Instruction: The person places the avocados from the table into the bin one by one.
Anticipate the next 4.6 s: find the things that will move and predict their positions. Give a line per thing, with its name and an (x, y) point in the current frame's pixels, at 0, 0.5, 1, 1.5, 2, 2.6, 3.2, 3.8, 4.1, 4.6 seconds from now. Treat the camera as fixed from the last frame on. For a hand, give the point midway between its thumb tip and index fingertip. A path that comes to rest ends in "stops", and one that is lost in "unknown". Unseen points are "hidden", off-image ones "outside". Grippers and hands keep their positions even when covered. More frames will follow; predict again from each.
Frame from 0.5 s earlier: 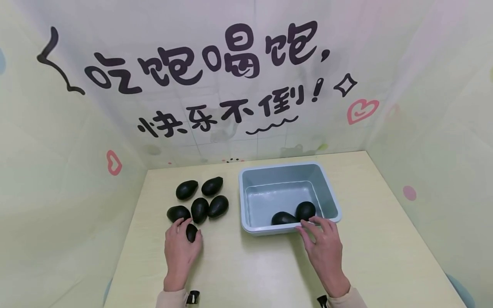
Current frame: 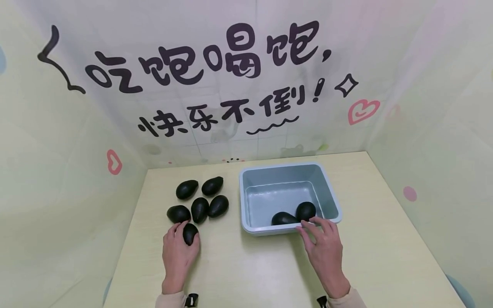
dark avocado: (190, 234) (190, 235) (191, 234) (190, 232) (189, 231) (188, 228) (189, 225) (189, 223) (190, 221) (190, 218)
left hand: (185, 228) (186, 230) (187, 228) (187, 228) (185, 226) (185, 223) (186, 220) (186, 217) (186, 216) (186, 212)

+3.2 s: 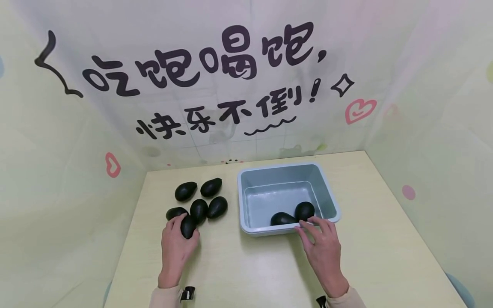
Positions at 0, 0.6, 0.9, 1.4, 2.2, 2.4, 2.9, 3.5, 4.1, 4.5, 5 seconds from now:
dark avocado: (187, 227) (187, 224) (188, 223) (188, 219) (194, 215) (194, 214) (197, 212) (203, 207) (212, 206) (220, 205) (226, 203)
left hand: (184, 222) (184, 219) (185, 217) (185, 214) (191, 210) (192, 209) (194, 208) (202, 203) (211, 203) (217, 202) (224, 200)

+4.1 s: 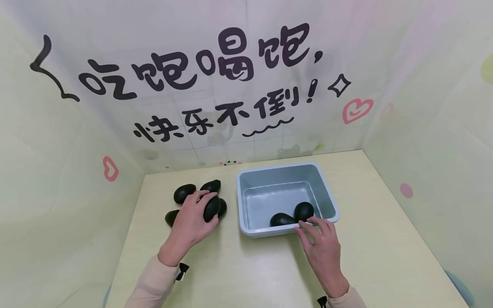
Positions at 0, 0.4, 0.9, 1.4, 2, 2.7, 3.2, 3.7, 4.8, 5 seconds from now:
dark avocado: (211, 208) (218, 207) (225, 205) (230, 206) (238, 206) (246, 206) (253, 207) (260, 209) (255, 210) (254, 208)
left hand: (209, 205) (216, 203) (223, 202) (228, 203) (237, 204) (244, 205) (251, 207) (258, 210) (251, 205) (250, 206)

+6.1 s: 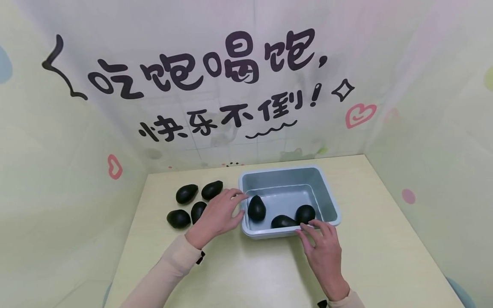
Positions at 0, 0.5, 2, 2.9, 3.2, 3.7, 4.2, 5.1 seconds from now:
left hand: (239, 203) (232, 201) (217, 205) stops

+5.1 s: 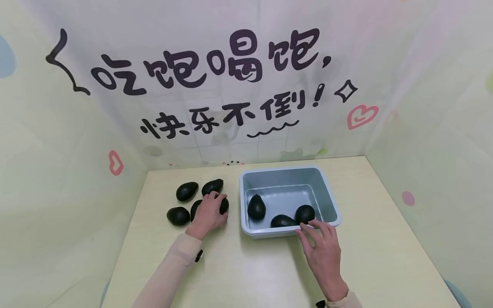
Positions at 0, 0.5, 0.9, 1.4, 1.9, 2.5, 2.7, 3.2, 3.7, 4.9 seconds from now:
dark avocado: (222, 206) (221, 204) (221, 201) (220, 200) (221, 195) (221, 192) (219, 190) (226, 189) (231, 190) (245, 193)
left hand: (219, 204) (219, 202) (219, 199) (218, 198) (218, 193) (218, 189) (217, 188) (223, 189) (229, 190) (242, 195)

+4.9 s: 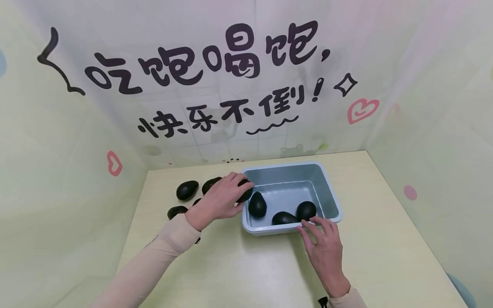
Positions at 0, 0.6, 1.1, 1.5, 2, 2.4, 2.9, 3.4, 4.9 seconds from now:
dark avocado: (244, 191) (252, 197) (255, 201) (258, 202) (261, 205) (262, 208) (262, 219) stops
left hand: (241, 193) (249, 200) (253, 203) (255, 205) (258, 209) (260, 211) (258, 207) (255, 207) (247, 197)

